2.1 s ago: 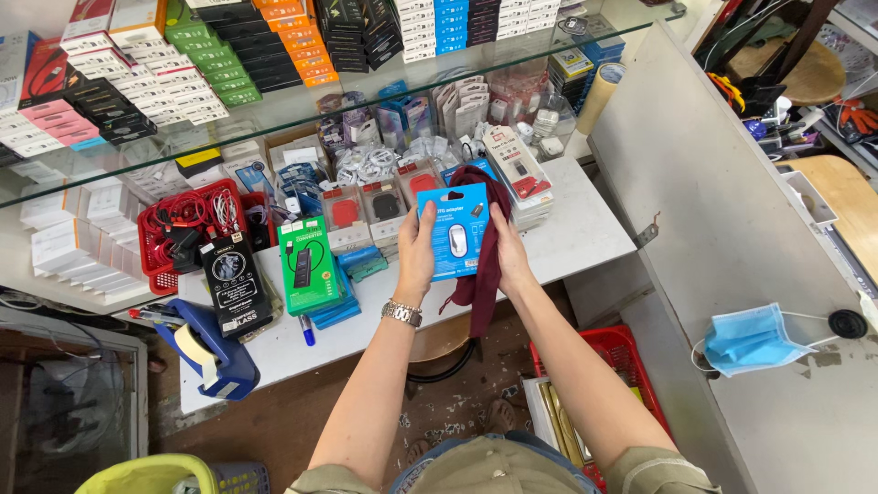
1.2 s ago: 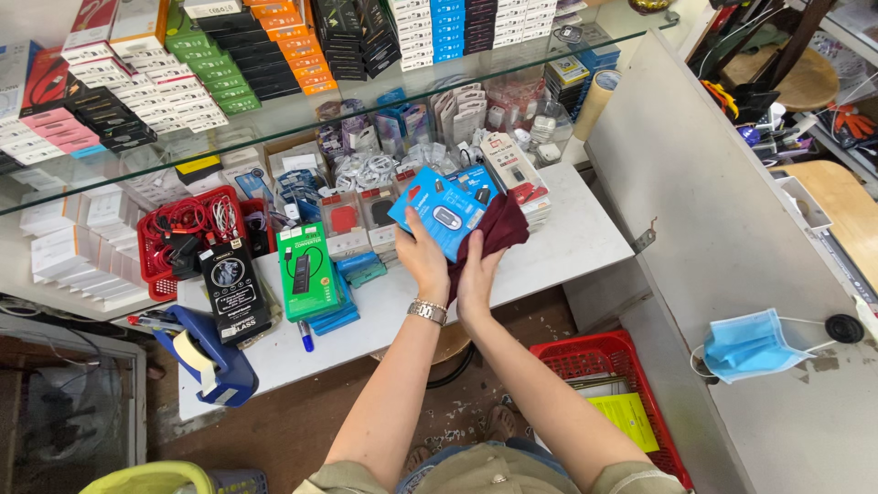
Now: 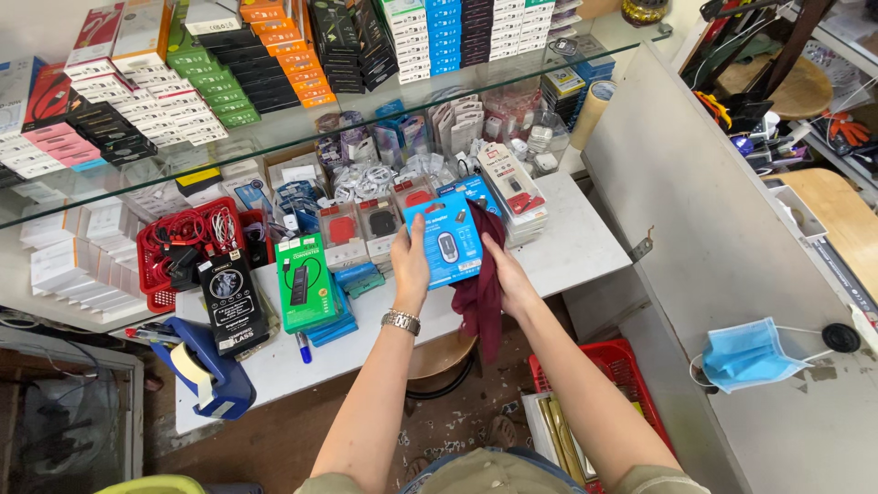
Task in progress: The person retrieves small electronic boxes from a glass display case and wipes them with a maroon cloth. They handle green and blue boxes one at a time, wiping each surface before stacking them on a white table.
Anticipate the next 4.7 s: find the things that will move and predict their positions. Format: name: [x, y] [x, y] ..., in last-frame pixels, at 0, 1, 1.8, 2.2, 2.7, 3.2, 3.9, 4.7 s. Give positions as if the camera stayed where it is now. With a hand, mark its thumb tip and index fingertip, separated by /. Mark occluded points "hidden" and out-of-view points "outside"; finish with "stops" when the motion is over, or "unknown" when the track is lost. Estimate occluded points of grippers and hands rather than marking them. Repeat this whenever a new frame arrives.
maroon cloth: [481, 285] [468, 241] [463, 277] [448, 261] [410, 260] [443, 292] [437, 274] [498, 274]
blue OTG adapter box: [446, 240] [454, 265] [433, 278] [431, 292] [373, 276] [359, 288] [371, 294] [410, 305]
left hand: [421, 213]/[428, 231] [473, 266]/[418, 198] [422, 242]/[392, 237] [435, 244]/[399, 232] [334, 242]/[357, 240] [310, 254]/[354, 254] [327, 258]/[384, 244] [427, 270]/[375, 287]
right hand: [488, 233]/[475, 230] [468, 225]/[464, 207] [447, 260]/[446, 245] [439, 259]/[440, 241] [404, 267]/[400, 273] [438, 284]/[444, 273] [435, 257]/[434, 245] [490, 252]/[491, 244]

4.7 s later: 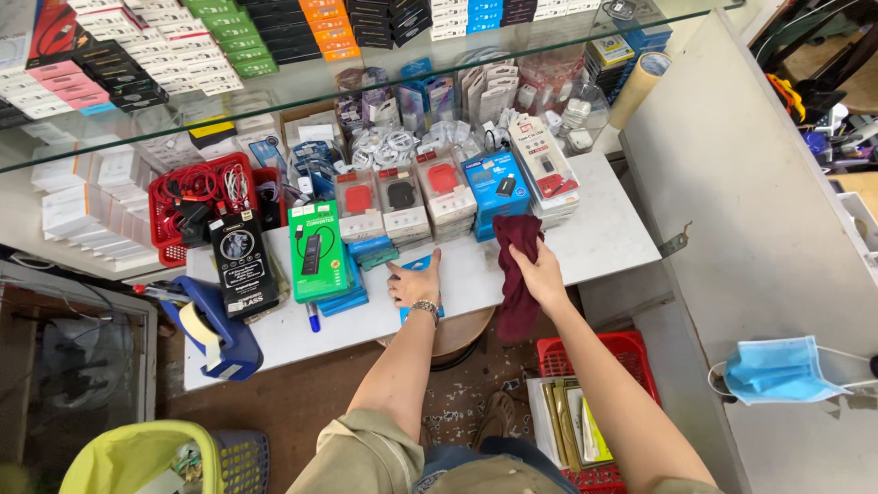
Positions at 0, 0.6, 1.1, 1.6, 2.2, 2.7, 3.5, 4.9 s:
maroon cloth: [517, 270] [536, 244] [544, 231] [496, 256] [471, 269] [462, 250] [441, 240] [449, 213]
blue OTG adapter box: [497, 181] [497, 181] [517, 201] [454, 261] [436, 271] [437, 277] [437, 284] [449, 269]
left hand: [440, 253]/[384, 263] [502, 217]/[465, 143] [518, 243]/[503, 163] [441, 232]/[474, 228] [448, 297]/[420, 229] [451, 305]/[421, 225] [453, 266]/[456, 247] [461, 261]/[453, 223]
right hand: [512, 246]/[514, 236] [549, 215]/[544, 210] [551, 208]/[557, 193] [474, 271]/[488, 253] [476, 253]/[461, 246] [455, 255]/[453, 234] [441, 267]/[474, 229] [453, 228]/[461, 194]

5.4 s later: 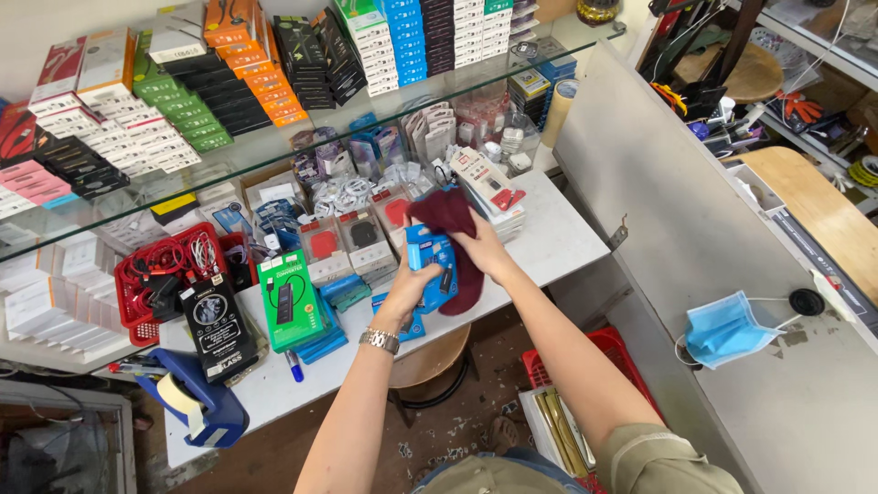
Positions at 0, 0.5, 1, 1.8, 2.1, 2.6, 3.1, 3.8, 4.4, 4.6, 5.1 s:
maroon cloth: [451, 233] [462, 274] [462, 253] [404, 233] [463, 270] [440, 239] [450, 266] [454, 257] [476, 271] [485, 285] [500, 238]
blue OTG adapter box: [432, 265] [396, 239] [396, 240] [406, 267] [423, 251] [427, 268] [416, 262] [392, 280] [400, 307] stops
left hand: [440, 267]/[414, 226] [384, 215]/[354, 208] [340, 229]/[377, 215] [368, 230]/[401, 214] [379, 227]/[398, 225] [425, 231]/[404, 234] [403, 245]/[422, 249] [393, 272]/[401, 266] [390, 292]/[388, 289] [399, 300]/[395, 296] [448, 235]/[440, 231]
right hand: [447, 232]/[447, 209] [444, 245]/[442, 243] [452, 231]/[451, 228] [408, 248]/[411, 217] [454, 226]/[444, 227] [431, 234]/[438, 216] [444, 227]/[449, 218] [445, 230]/[438, 225] [466, 249]/[472, 238] [477, 260]/[478, 252] [504, 208]/[500, 205]

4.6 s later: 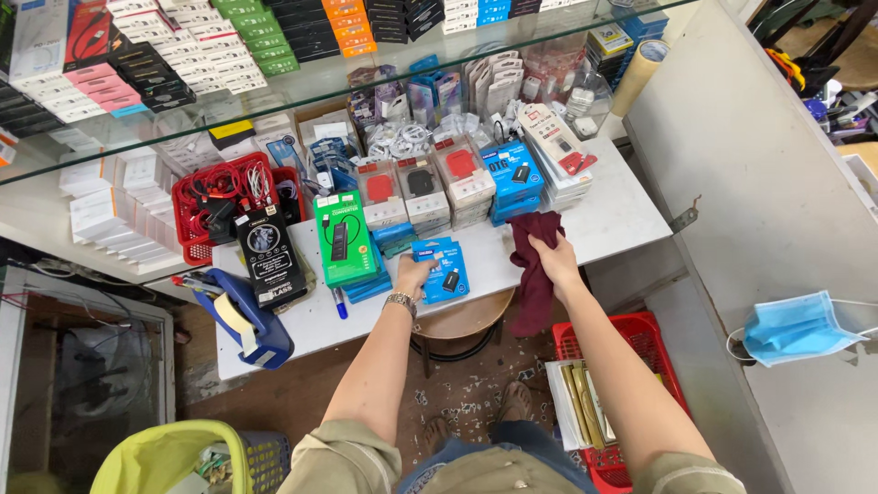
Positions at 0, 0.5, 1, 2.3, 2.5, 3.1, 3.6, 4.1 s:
maroon cloth: [534, 263] [559, 218] [545, 188] [530, 223] [495, 211] [543, 232] [492, 247] [531, 288]
blue OTG adapter box: [513, 170] [513, 170] [522, 155] [473, 223] [486, 249] [524, 263] [504, 264] [489, 265]
left hand: [438, 263]/[432, 259] [502, 206]/[494, 200] [509, 196]/[496, 191] [477, 229]/[470, 207] [501, 252]/[472, 198] [516, 283]/[506, 212] [493, 273]/[476, 231] [483, 287]/[472, 233]
right hand: [531, 236]/[532, 229] [571, 187]/[565, 183] [539, 171]/[546, 156] [532, 201]/[527, 190] [493, 219]/[494, 203] [542, 214]/[542, 198] [476, 253]/[500, 223] [522, 264]/[533, 246]

